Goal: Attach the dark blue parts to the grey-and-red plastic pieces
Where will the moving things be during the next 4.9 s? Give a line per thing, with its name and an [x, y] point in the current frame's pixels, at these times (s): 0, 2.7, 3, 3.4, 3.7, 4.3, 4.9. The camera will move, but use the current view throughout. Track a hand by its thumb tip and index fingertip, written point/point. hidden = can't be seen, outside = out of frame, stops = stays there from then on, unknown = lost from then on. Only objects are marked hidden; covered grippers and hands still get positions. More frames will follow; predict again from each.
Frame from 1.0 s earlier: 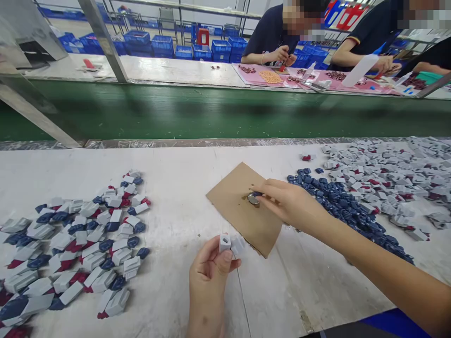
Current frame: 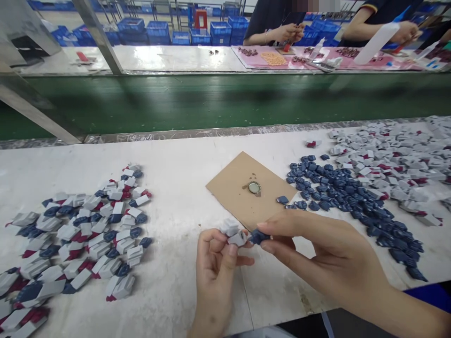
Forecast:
grey-and-red plastic piece: [235, 233] hidden hidden [152, 253] stops
dark blue plastic part: [258, 237] hidden hidden [150, 241] stops
grey-and-red plastic piece: hidden hidden [395, 170] [317, 270] [248, 246] [215, 241] [213, 251]
dark blue plastic part: hidden hidden hidden hidden [301, 203] [268, 183] [238, 231]
right hand: [267, 240]/[260, 232] [376, 151]/[378, 150] [398, 173]/[389, 160] [351, 229]/[329, 202] [310, 212]/[305, 207] [277, 187]/[265, 186] [245, 231]/[242, 230]

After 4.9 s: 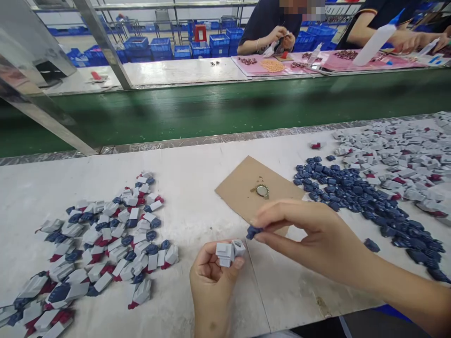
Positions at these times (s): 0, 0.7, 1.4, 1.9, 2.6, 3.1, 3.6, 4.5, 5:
grey-and-red plastic piece: [229, 252] [245, 262] [254, 277] [268, 300] [269, 303] [237, 234] [238, 237] [229, 233] hidden
dark blue plastic part: [253, 231] [256, 245] [269, 263] [283, 283] [283, 292] [251, 232] [254, 233] [277, 213] [319, 199]
left hand: [243, 252]/[232, 245] [253, 256]/[243, 252] [255, 267]/[248, 265] [258, 291]/[259, 282] [264, 290]/[265, 283] [241, 239]/[235, 229] [241, 241]/[235, 230] [237, 238]/[233, 234] unknown
right hand: [260, 231]/[257, 230] [272, 245]/[268, 258] [313, 297]/[277, 298] [305, 296]/[293, 310] [312, 316]/[305, 336] [251, 231]/[254, 228] [256, 236]/[260, 235] [272, 203]/[273, 210] [313, 172]/[302, 191]

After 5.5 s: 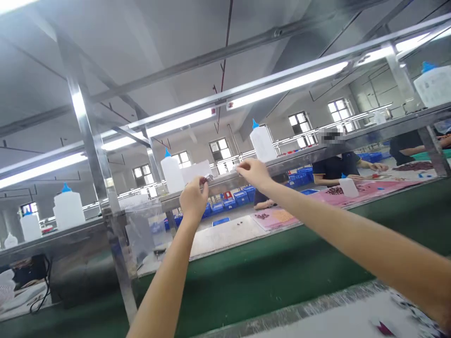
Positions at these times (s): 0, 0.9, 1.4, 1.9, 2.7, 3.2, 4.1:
right hand: [234, 166]/[235, 166] outside outside outside outside outside outside

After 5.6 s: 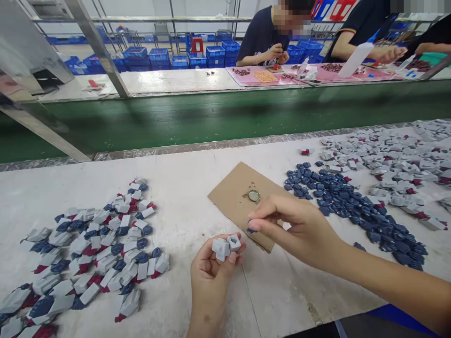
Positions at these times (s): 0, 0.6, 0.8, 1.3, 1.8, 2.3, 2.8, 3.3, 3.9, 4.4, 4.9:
grey-and-red plastic piece: [226, 246] [231, 250] [231, 245] [242, 243] [251, 251] [241, 242] [167, 238] stops
dark blue plastic part: [252, 228] [242, 246] [240, 240] [252, 234] [262, 252] [254, 243] [177, 240] stops
grey-and-red plastic piece: hidden hidden hidden hidden hidden hidden hidden [420, 196] [278, 247] [243, 256] [232, 240]
dark blue plastic part: [282, 205] [282, 205] [282, 205] [282, 205] [282, 205] [282, 205] [282, 205] [282, 205] [282, 205] [281, 206] [273, 199]
left hand: [239, 246]/[231, 238] [243, 250]/[237, 241] [241, 249]/[238, 241] [250, 249]/[250, 244] [260, 261]/[257, 246] [265, 252]/[258, 244] unknown
right hand: [250, 220]/[255, 226] [241, 237]/[248, 246] [238, 236]/[245, 244] [252, 179]/[229, 193] [248, 187]/[229, 218] [301, 178]/[261, 195] [422, 204]/[423, 194] [420, 195]/[403, 200] [319, 201]/[312, 197] [289, 210]/[281, 202] [271, 203]/[262, 192]

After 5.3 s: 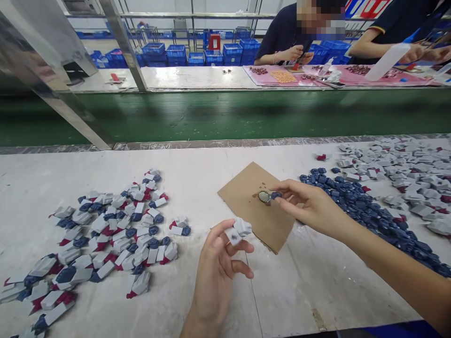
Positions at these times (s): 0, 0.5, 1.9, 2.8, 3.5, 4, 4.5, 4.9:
grey-and-red plastic piece: [238, 231] [227, 228] [232, 243] [234, 243] hidden hidden hidden hidden
dark blue plastic part: [275, 195] [264, 193] [267, 209] [243, 232] hidden hidden hidden hidden
grey-and-red plastic piece: hidden hidden hidden hidden hidden [448, 212] [421, 246] [324, 240]
left hand: [223, 231]/[232, 223] [226, 230]/[222, 225] [243, 243]/[232, 233] [240, 246]/[234, 238] unknown
right hand: [276, 198]/[269, 193] [271, 192]/[265, 193] [271, 211]/[265, 204] [252, 233]/[245, 239] outside [433, 208]/[435, 199] [432, 235]/[379, 214] [367, 217]/[353, 203]

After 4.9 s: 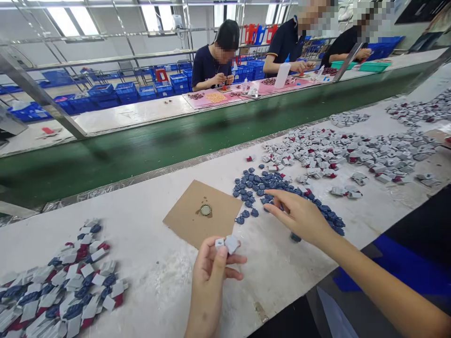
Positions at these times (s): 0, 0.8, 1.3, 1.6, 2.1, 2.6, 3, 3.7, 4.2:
grey-and-red plastic piece: [228, 244] [179, 260] [172, 260] [169, 269] [169, 277] [169, 280] [175, 268] hidden hidden
dark blue plastic part: [268, 199] [208, 206] [203, 210] [194, 212] [170, 259] [169, 270] [181, 263] hidden hidden
grey-and-red plastic piece: hidden hidden hidden hidden hidden hidden hidden [320, 172] [283, 201]
left hand: [223, 242]/[226, 243] [176, 264]/[178, 253] [159, 264]/[167, 260] [173, 269]/[171, 259] [177, 275]/[172, 269] [176, 275]/[171, 272] [183, 267]/[181, 263] unknown
right hand: [267, 208]/[263, 198] [212, 208]/[206, 206] [206, 210]/[200, 209] [199, 214]/[193, 212] [181, 262]/[169, 262] [178, 269]/[169, 276] [194, 264]/[176, 255] [315, 176]/[317, 170] [290, 201]/[286, 197]

